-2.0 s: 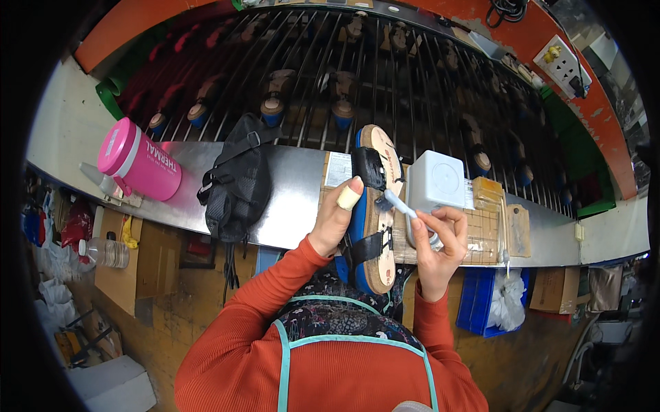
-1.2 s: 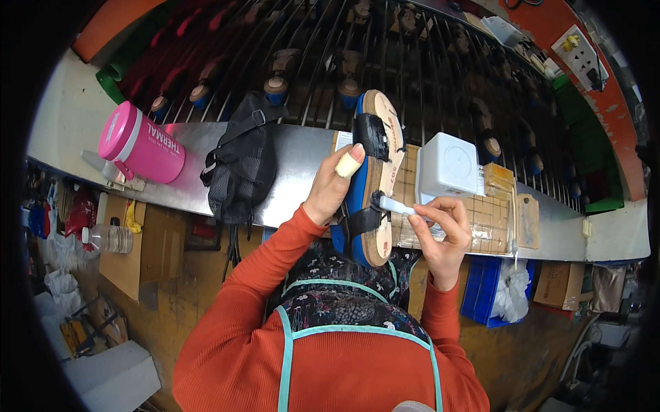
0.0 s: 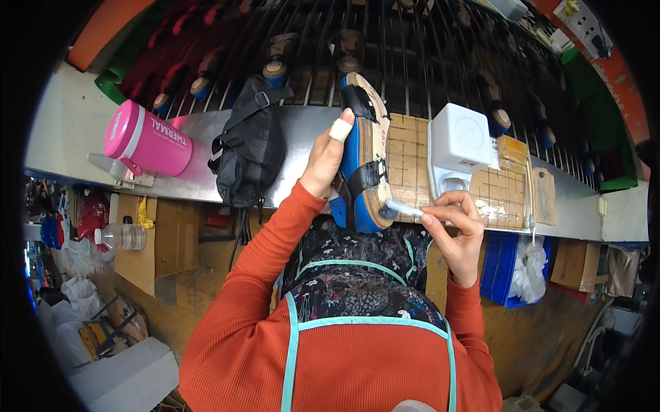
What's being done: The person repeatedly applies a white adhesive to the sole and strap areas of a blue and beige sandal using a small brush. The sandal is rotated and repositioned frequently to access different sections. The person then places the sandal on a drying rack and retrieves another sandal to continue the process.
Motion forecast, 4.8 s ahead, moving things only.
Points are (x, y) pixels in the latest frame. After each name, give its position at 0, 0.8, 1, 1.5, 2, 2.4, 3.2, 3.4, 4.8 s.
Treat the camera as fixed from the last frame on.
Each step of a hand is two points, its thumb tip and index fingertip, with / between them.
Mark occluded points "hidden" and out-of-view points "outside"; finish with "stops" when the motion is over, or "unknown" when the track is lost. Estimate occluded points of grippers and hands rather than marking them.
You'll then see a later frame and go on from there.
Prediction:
blue and beige sandal with black straps: (363, 154) (365, 156) (370, 173) (363, 214) (378, 245) (375, 220) (372, 154) (371, 147) (412, 75)
small white glue brush: (409, 211) (406, 204) (403, 203) (365, 209) (365, 224) (395, 177) (440, 124) (422, 150) (518, 157)
left hand: (345, 112)/(367, 123) (350, 102)/(376, 119) (364, 110)/(391, 131) (373, 183)/(403, 212) (394, 227)/(405, 285) (382, 171)/(422, 231) (322, 129)/(373, 125) (318, 116)/(378, 121) (395, 71)/(417, 79)
right hand: (421, 218)/(426, 210) (417, 210)/(422, 197) (418, 207)/(421, 192) (385, 205)/(379, 188) (384, 219)/(377, 202) (416, 174)/(417, 161) (447, 141)/(460, 131) (429, 163)/(438, 154) (517, 164)/(514, 163)

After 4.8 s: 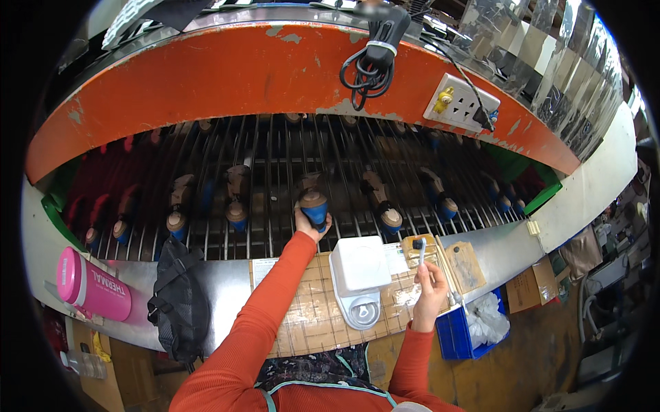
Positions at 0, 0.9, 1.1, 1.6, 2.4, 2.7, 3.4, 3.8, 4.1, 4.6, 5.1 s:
blue and beige sandal with black straps: (312, 201) (319, 206) (319, 206) (319, 206) (319, 206) (319, 206) (319, 206) (320, 204) (320, 194) stops
small white glue brush: (422, 257) (428, 181) (459, 200) (411, 311) (379, 313) (375, 312) (387, 311) (387, 311) (387, 311) (387, 311) hidden
blue and beige sandal with black straps: (384, 206) (395, 197) (405, 210) (293, 339) (213, 333) (227, 326) (248, 325) hidden hidden hidden hidden
blue and beige sandal with black straps: (237, 203) (237, 203) (237, 203) (237, 203) (237, 203) (237, 203) (237, 203) (237, 203) (237, 203) (237, 203) (220, 197)
left hand: (297, 200)/(319, 202) (271, 213)/(289, 214) (294, 249)/(313, 233) (303, 364)/(312, 317) (250, 329)/(198, 297) (262, 328)/(218, 287) (253, 325)/(256, 297) unknown
right hand: (422, 265)/(419, 263) (406, 186)/(417, 183) (439, 214)/(445, 212) (406, 321)/(398, 325) (391, 320)/(393, 320) (384, 317)/(387, 313) (323, 302)/(331, 278) (310, 212)/(329, 177) (315, 200)/(339, 165) (346, 208)/(347, 170) (218, 218)/(233, 176)

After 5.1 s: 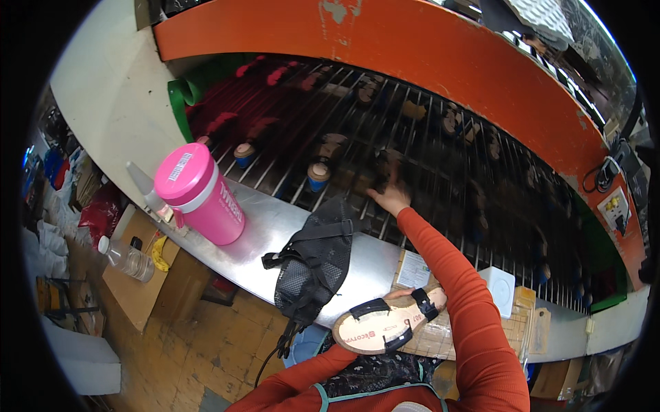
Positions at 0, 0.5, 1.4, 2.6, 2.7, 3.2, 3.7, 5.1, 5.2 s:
small white glue brush: hidden hidden (480, 342) (479, 350) (478, 354) (471, 330) (477, 298) (476, 331) (472, 336)
blue and beige sandal with black straps: hidden hidden (375, 305) (398, 319) (416, 326) (439, 321) (431, 331) (441, 332) (440, 332)
blue and beige sandal with black straps: (388, 177) (412, 183) (404, 201) stops
right hand: (369, 194)/(399, 162) (405, 188)/(416, 144) (478, 349)/(487, 343) (483, 351)/(476, 354) (481, 353)/(477, 352) (470, 339)/(478, 330) (475, 313)/(485, 304) (484, 335)/(489, 327) (478, 341)/(484, 333)

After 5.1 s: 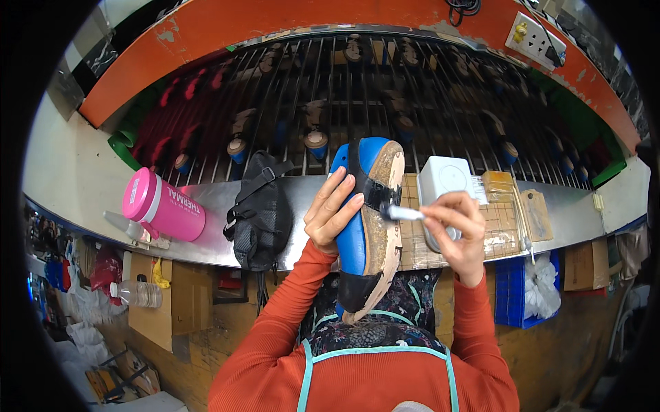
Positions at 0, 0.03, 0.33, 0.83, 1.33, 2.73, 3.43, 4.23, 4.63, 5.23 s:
small white glue brush: (408, 214) (408, 222) (407, 219) (400, 209) (393, 223) (401, 205) (398, 251) (406, 227) (407, 235) (417, 211)
blue and beige sandal with black straps: (368, 227) (368, 227) (369, 221) (360, 221) (354, 213) (363, 209) (356, 207) (361, 199) (361, 189) (368, 185)
left hand: (361, 205)/(363, 193) (361, 204)/(363, 193) (361, 202)/(365, 191) (354, 204)/(362, 195) (345, 195)/(350, 184) (356, 195)/(359, 189) (348, 189)/(346, 178) (351, 184)/(344, 165) (347, 172)/(343, 148) (349, 166)/(351, 141)
right hand: (425, 218)/(425, 206) (422, 226)/(422, 214) (421, 232)/(421, 218) (415, 221)/(416, 207) (409, 231)/(408, 219) (417, 216)/(418, 202) (411, 246)/(409, 236) (417, 240)/(419, 228) (414, 244)/(417, 232) (423, 226)/(426, 214)

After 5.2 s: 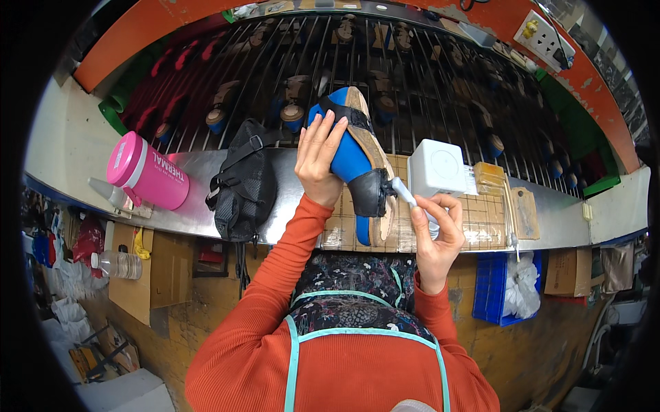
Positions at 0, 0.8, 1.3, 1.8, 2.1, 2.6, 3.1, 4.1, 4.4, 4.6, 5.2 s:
small white glue brush: (406, 195) (396, 214) (401, 212) (414, 190) (413, 181) (404, 204) (396, 205) (442, 227) (443, 235) (435, 230) (380, 197)
blue and beige sandal with black straps: (358, 165) (353, 161) (356, 160) (377, 174) (383, 182) (381, 212) (378, 232) (291, 201) (297, 207) (334, 213) (357, 216)
left hand: (340, 144)/(345, 117) (338, 148)/(337, 118) (339, 148)/(338, 116) (365, 181)/(366, 150) (368, 225)/(374, 189) (371, 265)/(386, 236) (362, 281)/(388, 256) (266, 173)/(339, 171) (259, 169)/(332, 171) (301, 177)/(342, 181) (341, 201)/(364, 204)
right hand: (412, 211)/(416, 199) (404, 229)/(406, 217) (406, 223)/(410, 212) (419, 201)/(421, 188) (419, 191)/(420, 177) (411, 211)/(412, 200) (406, 201)/(403, 189) (453, 234)/(454, 231) (452, 237)/(449, 241) (441, 234)/(439, 232) (392, 211)/(395, 196)

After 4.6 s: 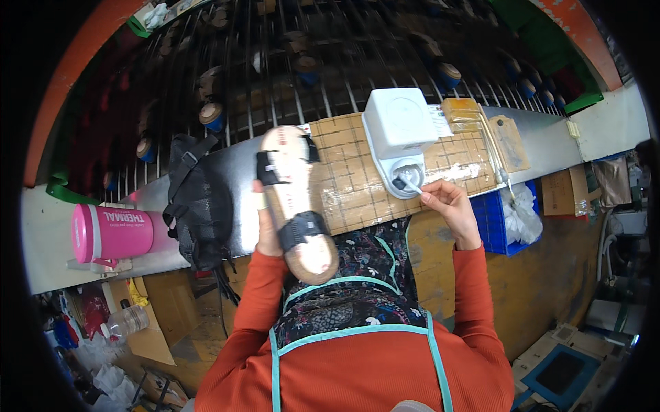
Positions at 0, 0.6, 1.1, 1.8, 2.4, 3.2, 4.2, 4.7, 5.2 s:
small white glue brush: (414, 187) (335, 178) (329, 155) (355, 179) (336, 189) (333, 201) (343, 220) (328, 206) (333, 217)
blue and beige sandal with black straps: (295, 204) (316, 207) (312, 207) (319, 204) (312, 204) (300, 191) (282, 179) (275, 180) (282, 181)
left hand: (246, 179)/(294, 164) (290, 200)/(322, 187) (293, 209)/(312, 186) (289, 178)/(329, 173) (271, 174)/(314, 169) (260, 163)/(296, 157) (237, 148)/(274, 140) (240, 153)/(271, 155) (241, 144)/(280, 142)
right hand: (421, 191)/(419, 189) (353, 190)/(352, 173) (350, 166)/(347, 151) (373, 183)/(369, 170) (354, 200)/(352, 185) (350, 207)/(346, 194) (357, 221)/(353, 211) (348, 214)/(344, 201) (351, 219)/(344, 206)

